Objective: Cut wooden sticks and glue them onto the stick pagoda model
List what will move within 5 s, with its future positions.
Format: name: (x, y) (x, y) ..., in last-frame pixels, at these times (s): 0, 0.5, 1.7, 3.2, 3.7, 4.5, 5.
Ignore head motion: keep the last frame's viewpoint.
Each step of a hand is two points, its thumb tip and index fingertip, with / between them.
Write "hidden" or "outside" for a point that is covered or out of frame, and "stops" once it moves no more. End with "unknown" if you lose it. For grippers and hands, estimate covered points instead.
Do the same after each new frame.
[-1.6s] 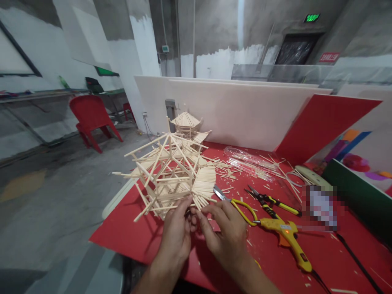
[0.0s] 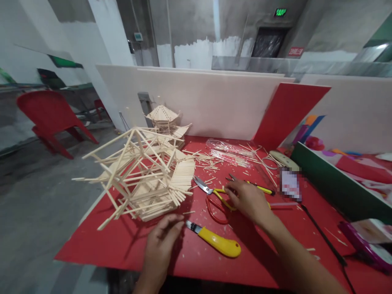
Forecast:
short wooden stick: hidden hidden hidden (171, 236) (159, 216) (161, 214) (161, 213)
left hand: (185, 223)/(182, 218) (193, 219)/(191, 208) (176, 230)/(179, 228) (161, 233)/(170, 236) (159, 207)/(157, 218) (165, 204)/(158, 214) (164, 204)/(158, 214)
right hand: (226, 190)/(226, 191) (210, 175)/(212, 171) (209, 218)/(206, 222) (183, 252)/(174, 252) (166, 229)/(161, 227) (169, 223)/(166, 220) (170, 222)/(166, 221)

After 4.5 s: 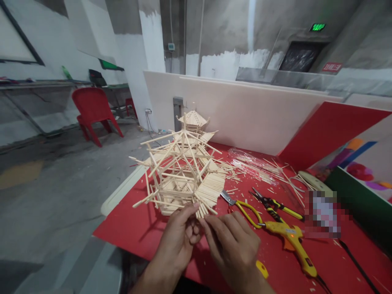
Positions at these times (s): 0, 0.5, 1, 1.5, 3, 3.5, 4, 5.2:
yellow hot glue gun: (292, 236) (292, 236) (292, 236) (292, 236) hidden (289, 235) (299, 234) (275, 247)
short wooden stick: (198, 212) (198, 212) (197, 212) (197, 211) (199, 211) (199, 209) hidden (246, 236)
left hand: (202, 204)/(193, 212) (201, 204)/(192, 212) (202, 202)/(193, 210) (202, 203)/(193, 209) (200, 227)/(204, 214) (199, 228)/(206, 215) unknown

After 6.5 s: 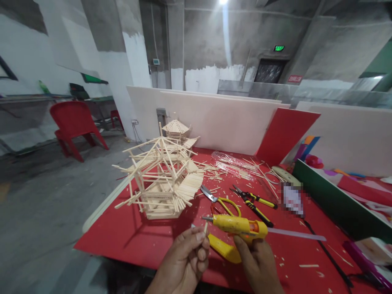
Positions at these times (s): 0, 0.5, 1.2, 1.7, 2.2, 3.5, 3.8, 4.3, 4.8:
right hand: (235, 236)/(234, 241) (234, 235)/(231, 238) (233, 234)/(231, 235) (232, 235)/(229, 235) (237, 234)/(234, 236) (234, 235)/(229, 233) (232, 238)/(226, 240) (232, 238)/(228, 236) (231, 236)/(227, 236)

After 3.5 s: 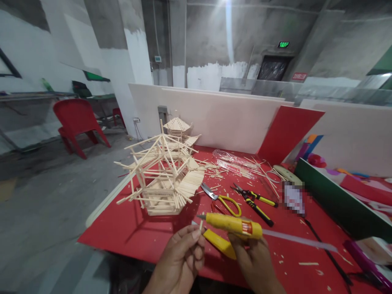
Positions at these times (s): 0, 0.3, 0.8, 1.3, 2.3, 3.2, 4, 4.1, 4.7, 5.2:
yellow hot glue gun: (236, 226) (236, 228) (237, 230) (235, 224) (177, 185) (167, 193) (171, 198) (172, 198) (173, 192) (175, 194)
short wooden stick: (201, 226) (201, 226) (200, 223) (200, 228) (166, 209) (163, 210) (168, 209) stops
left hand: (203, 233)/(199, 230) (204, 233)/(200, 231) (204, 232)/(199, 233) (203, 237)/(199, 234) (166, 213)/(167, 224) (163, 210)/(168, 225) (168, 210)/(170, 224) (168, 211)/(170, 224) (167, 213)/(169, 226) (167, 213)/(169, 227)
right hand: (234, 232)/(229, 231) (232, 235)/(226, 237) (232, 235)/(228, 233) (231, 233)/(227, 233) (203, 184)/(199, 178) (198, 181)/(191, 182) (202, 185)/(195, 188) (203, 186)/(197, 188) (202, 182)/(196, 183) (204, 184)/(198, 186)

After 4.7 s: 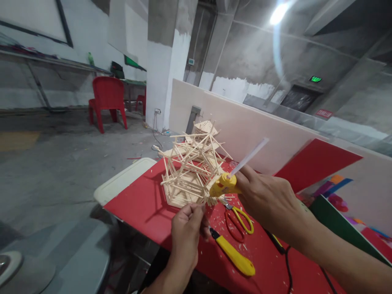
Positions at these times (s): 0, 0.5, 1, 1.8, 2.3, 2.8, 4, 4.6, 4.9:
yellow hot glue gun: (225, 185) (226, 187) (226, 187) (290, 201) hidden hidden (297, 242) stops
short wooden stick: (203, 201) (204, 202) (204, 202) (207, 199) (211, 197) stops
left hand: (207, 203)/(203, 216) (207, 203)/(204, 217) (207, 203)/(203, 217) (210, 206)/(208, 216) (211, 206)/(211, 214) (210, 204)/(209, 214) (202, 206)/(212, 195) stops
right hand: (247, 184)/(238, 184) (248, 187)/(240, 187) (248, 187)/(240, 187) (287, 215)/(292, 222) unknown

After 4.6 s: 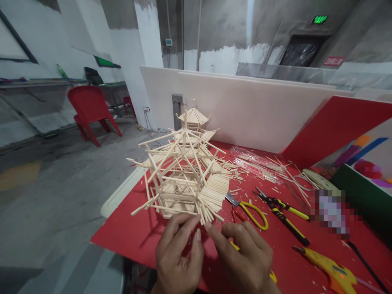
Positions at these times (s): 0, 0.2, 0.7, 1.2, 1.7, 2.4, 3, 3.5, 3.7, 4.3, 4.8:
left hand: (194, 232)/(203, 218) (193, 232)/(201, 218) (193, 231)/(201, 217) (195, 229)/(204, 214) (196, 229)/(205, 214) (197, 227)/(206, 211) stops
right hand: (223, 234)/(209, 225) (224, 233)/(211, 227) (220, 236)/(208, 228) (215, 230)/(209, 227) (218, 231)/(210, 224) (215, 225)/(216, 227) (212, 220)/(221, 226) (212, 221)/(220, 226) (211, 221)/(220, 225) (211, 222)/(219, 225) (216, 230)/(224, 232)

